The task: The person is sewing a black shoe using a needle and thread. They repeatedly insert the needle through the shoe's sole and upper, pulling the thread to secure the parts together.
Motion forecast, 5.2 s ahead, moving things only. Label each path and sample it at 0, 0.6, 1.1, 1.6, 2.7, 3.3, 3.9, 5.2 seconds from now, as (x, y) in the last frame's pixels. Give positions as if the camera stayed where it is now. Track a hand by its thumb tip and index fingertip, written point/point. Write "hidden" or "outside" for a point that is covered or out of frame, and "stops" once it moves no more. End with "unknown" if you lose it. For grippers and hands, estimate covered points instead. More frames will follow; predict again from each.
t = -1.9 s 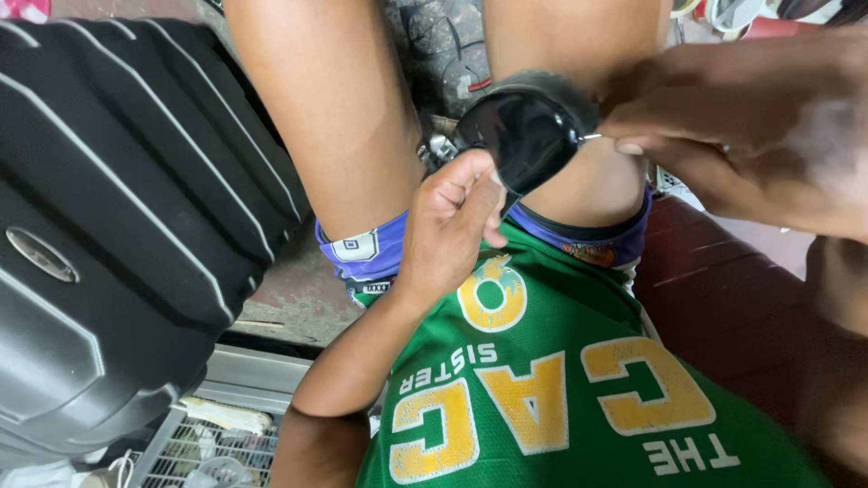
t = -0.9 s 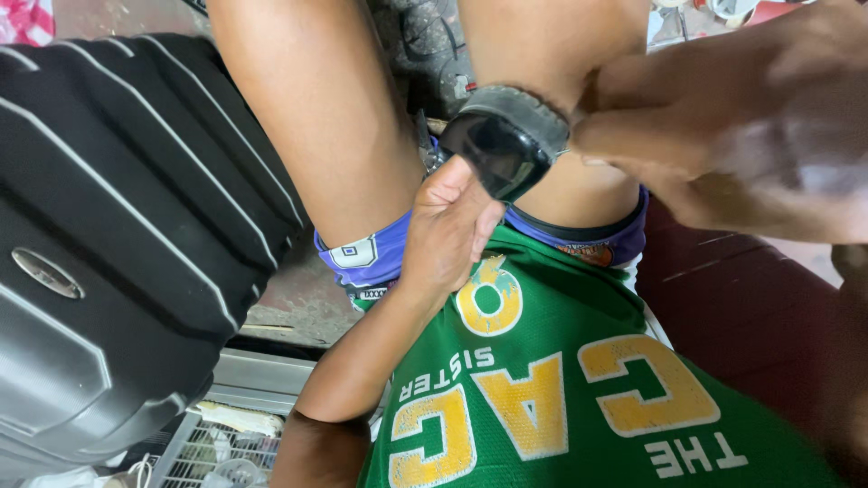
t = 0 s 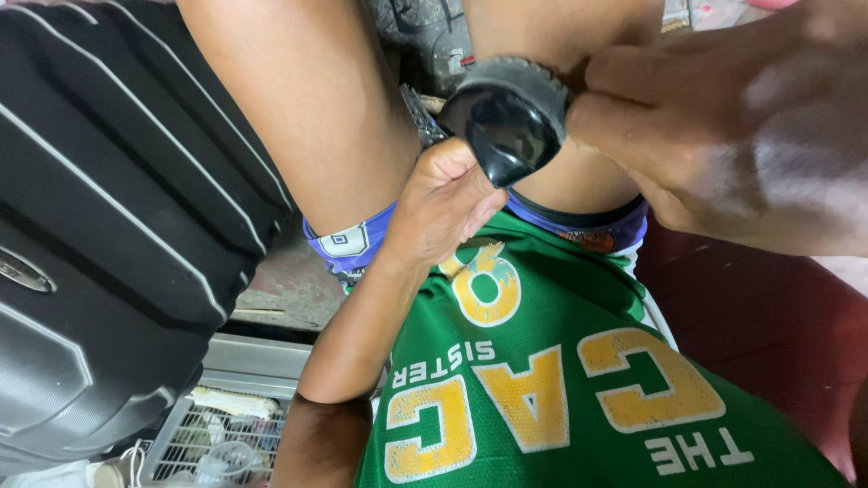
black shoe: (499, 122) (500, 113) (484, 121) (502, 87) (531, 103) (544, 129) (501, 128) (506, 118)
sewing awl with wooden handle: hidden (596, 108) (645, 61) (648, 113) (666, 160) (662, 145) (623, 106) (622, 92)
black thread: hidden hidden (551, 101) (566, 103) (580, 179) (585, 175) (609, 17) (319, 151)
left hand: (497, 161)/(520, 163) (483, 158)/(494, 150) (453, 166)/(476, 148) (562, 157)/(559, 137) (581, 196)/(615, 78) (613, 211)/(564, 35) (457, 136)/(443, 101) (462, 148)/(429, 169)
right hand: (620, 122)/(606, 122) (575, 136)/(650, 112) (609, 107)/(692, 91) (605, 144)/(671, 112) (584, 184)/(601, 147) (685, 131)/(677, 96) (539, 150)/(551, 54) (532, 137)/(550, 55)

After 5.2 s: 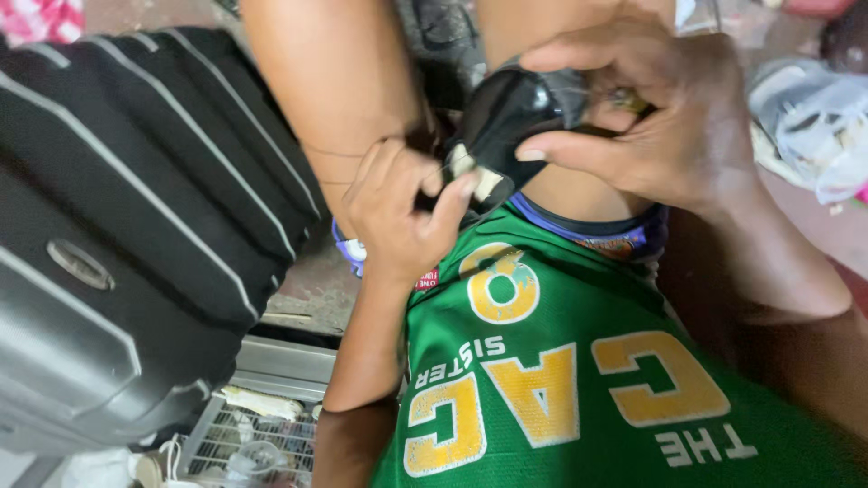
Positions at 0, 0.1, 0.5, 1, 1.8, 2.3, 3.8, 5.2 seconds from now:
black shoe: (509, 125) (503, 125) (502, 126) (505, 136) (506, 125) (525, 122) (505, 112) (527, 130)
sewing awl with wooden handle: (621, 98) (611, 99) (654, 118) (649, 106) (667, 75) (671, 134) hidden (688, 126)
black thread: (332, 156) (333, 150) (345, 150) (362, 147) (354, 143) (660, 59) (662, 22) (630, 60)
left hand: (470, 154)/(438, 174) (454, 160)/(419, 203) (455, 156)/(427, 203) (443, 185)/(429, 208) (483, 189)/(485, 174) (518, 160)/(514, 146) (545, 145)/(532, 145) (467, 143)/(447, 134)
right hand: (536, 142)/(548, 64) (531, 142)/(540, 67) (605, 185)/(607, 30) (590, 140)/(602, 112) (676, 65)/(644, 54) (671, 144)/(662, 116) (628, 159)/(605, 131) (643, 131)/(649, 113)

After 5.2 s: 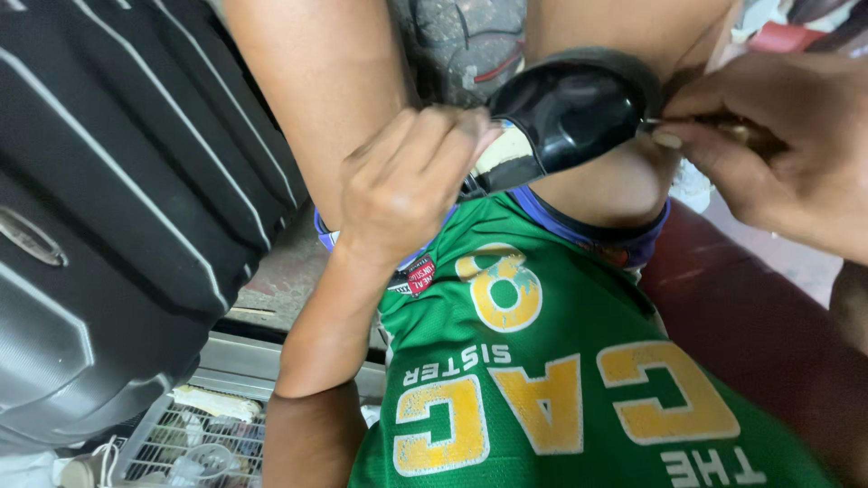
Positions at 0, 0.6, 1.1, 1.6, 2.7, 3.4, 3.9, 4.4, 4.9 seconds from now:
black shoe: (559, 119) (549, 124) (544, 122) (542, 114) (524, 121) (588, 110) (599, 135) (610, 105) (598, 95)
sewing awl with wooden handle: (719, 130) (639, 136) hidden hidden (707, 126) (759, 87) (706, 116) (655, 36) (662, 160)
black thread: (698, 47) (699, 39) (703, 27) (679, 31) (590, 129) (617, 94) (618, 104) (590, 136) (531, 167)
left hand: (498, 126)/(480, 113) (507, 161)/(513, 173) (526, 150)/(557, 137) (523, 158)/(543, 152) (458, 160)/(451, 131) (552, 115)/(571, 85) (624, 147)/(632, 97) (578, 122)/(563, 128) (549, 132)/(559, 64)
right hand: (672, 131)/(679, 115) (668, 149)/(659, 128) (677, 144)/(649, 142) (676, 162)/(645, 116) (656, 152)/(694, 154) (687, 108)/(695, 71) (636, 137)/(651, 138) (641, 77)/(645, 55) (588, 165)/(600, 146)

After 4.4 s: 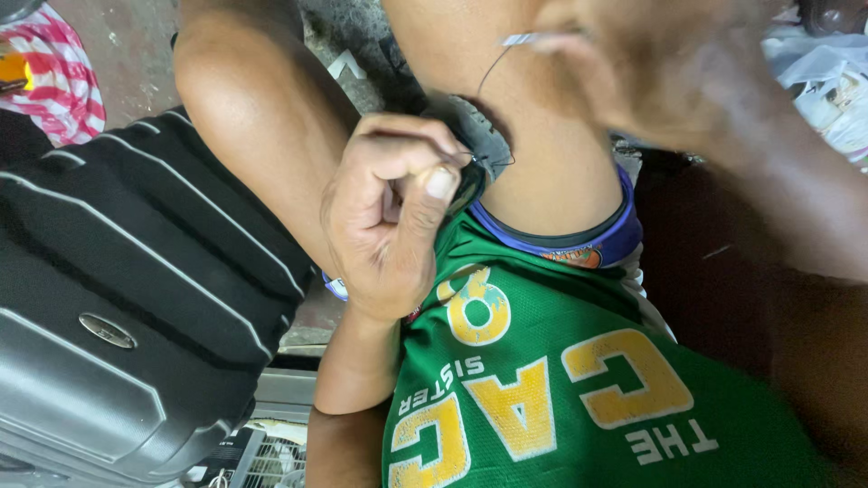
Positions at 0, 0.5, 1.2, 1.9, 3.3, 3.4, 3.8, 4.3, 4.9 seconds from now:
black shoe: (472, 146) (449, 146) (469, 162) (448, 168) (470, 144) (467, 148) (478, 150) (466, 143) (480, 148)
sewing awl with wooden handle: (542, 39) (599, 148) (597, 142) (594, 134) (575, 112) (573, 111) (632, 158) (615, 132) hidden
black thread: (495, 160) (451, 202) (524, 195) (558, 35) (278, 175) (272, 180) (313, 179) (547, 145) (339, 140)
left hand: (444, 172)/(439, 177) (413, 193)/(408, 131) (554, 218)/(458, 89) (404, 204)/(379, 152) (427, 156)/(404, 159) (419, 183)/(407, 187) (429, 179)/(419, 207) (428, 189)/(440, 180) (455, 196)/(459, 210)
right hand: (545, 80)/(539, 60) (529, 171)/(533, 152) (510, 176)/(509, 135) (540, 193)/(535, 84) (501, 158)/(505, 78) (514, 162)/(503, 76) (602, 208)/(575, 58) (538, 171)/(560, 158) (506, 126)/(537, 139)

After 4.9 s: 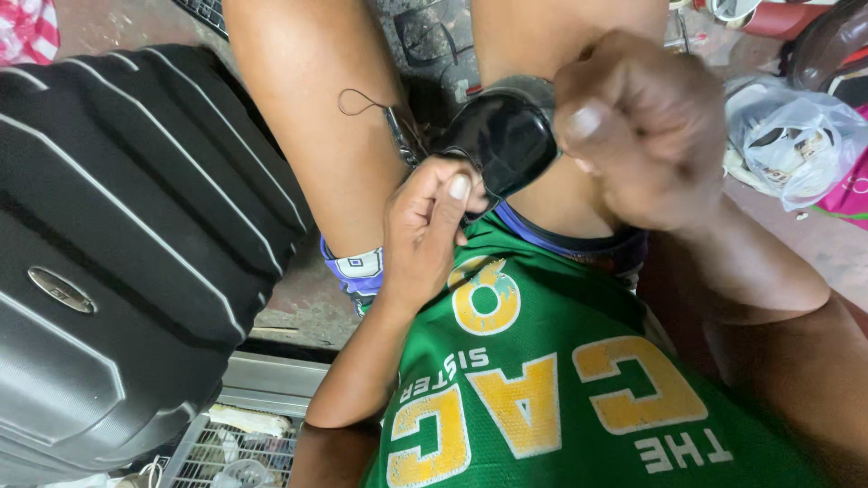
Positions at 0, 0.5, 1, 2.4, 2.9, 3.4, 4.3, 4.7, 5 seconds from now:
black shoe: (499, 140) (486, 109) (492, 101) (477, 98) (484, 118) (526, 125) (520, 146) (501, 127) (493, 122)
sewing awl with wooden handle: hidden hidden (635, 158) hidden (634, 130) (721, 164) (722, 220) (601, 167) (583, 163)
black thread: (359, 103) (626, 56) (630, 44) (442, 65) (329, 155) (661, 46) (676, 43) (640, 31) (633, 27)
left hand: (466, 185)/(465, 200) (504, 162)/(438, 89) (517, 152)/(465, 74) (520, 133)/(465, 61) (256, 157)/(278, 171) (455, 144)/(450, 113) (510, 198)/(516, 196) (508, 166)/(523, 170) (505, 160)/(516, 174)
right hand: (562, 113)/(583, 133) (769, 69)/(717, 79) (597, 147)/(582, 116) (583, 155)/(567, 126) (616, 138)/(613, 107) (677, 166)/(671, 151) (690, 216)/(669, 192) (686, 197)/(623, 160) (637, 209)/(577, 152)

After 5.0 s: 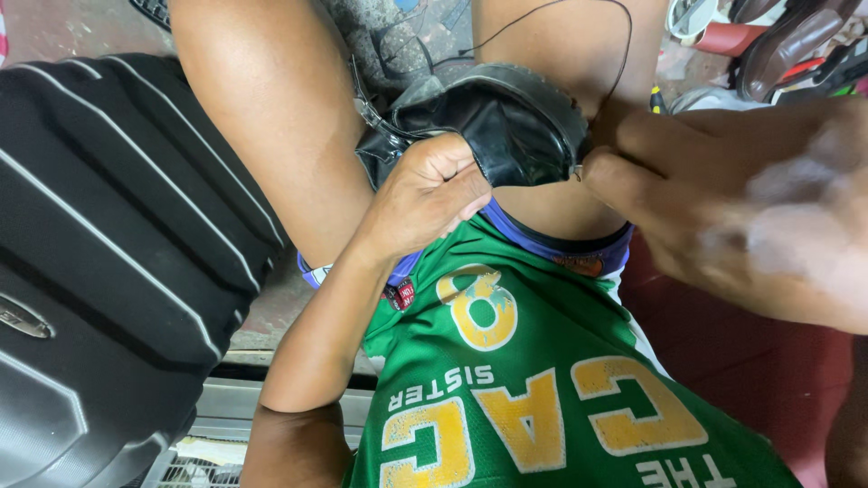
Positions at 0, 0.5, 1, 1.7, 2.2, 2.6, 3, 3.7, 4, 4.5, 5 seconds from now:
black shoe: (488, 130) (487, 123) (492, 118) (511, 108) (515, 108) (514, 116) (500, 100) (551, 77) (487, 101) (490, 105) (475, 124)
sewing awl with wooden handle: (579, 171) (586, 159) (625, 148) (640, 128) (636, 124) (633, 121) (617, 158) (695, 173) (743, 182) hidden hidden
black thread: (624, 47) (621, 61) (612, 56) (606, 64) (599, 54) (554, 163) (565, 147) (577, 139) (619, 186) (576, 188) (586, 196)
left hand: (499, 168)/(509, 182) (500, 164)/(491, 193) (483, 158)/(489, 163) (484, 162)/(478, 141) (554, 156)/(540, 79) (556, 163)/(536, 88) (599, 183)/(602, 132) (532, 131)/(524, 66) (571, 193)/(608, 111) (616, 210)/(605, 67) (604, 208)/(561, 44)
right hand: (627, 217)/(575, 159) (634, 202)/(593, 156) (618, 176)/(698, 159) (600, 155)/(695, 147) (602, 150)/(632, 146) (618, 158)/(681, 137) (613, 175)/(645, 128) (550, 155)/(569, 138) (639, 202)/(639, 178) (589, 124)/(611, 100) (689, 138)/(673, 119)

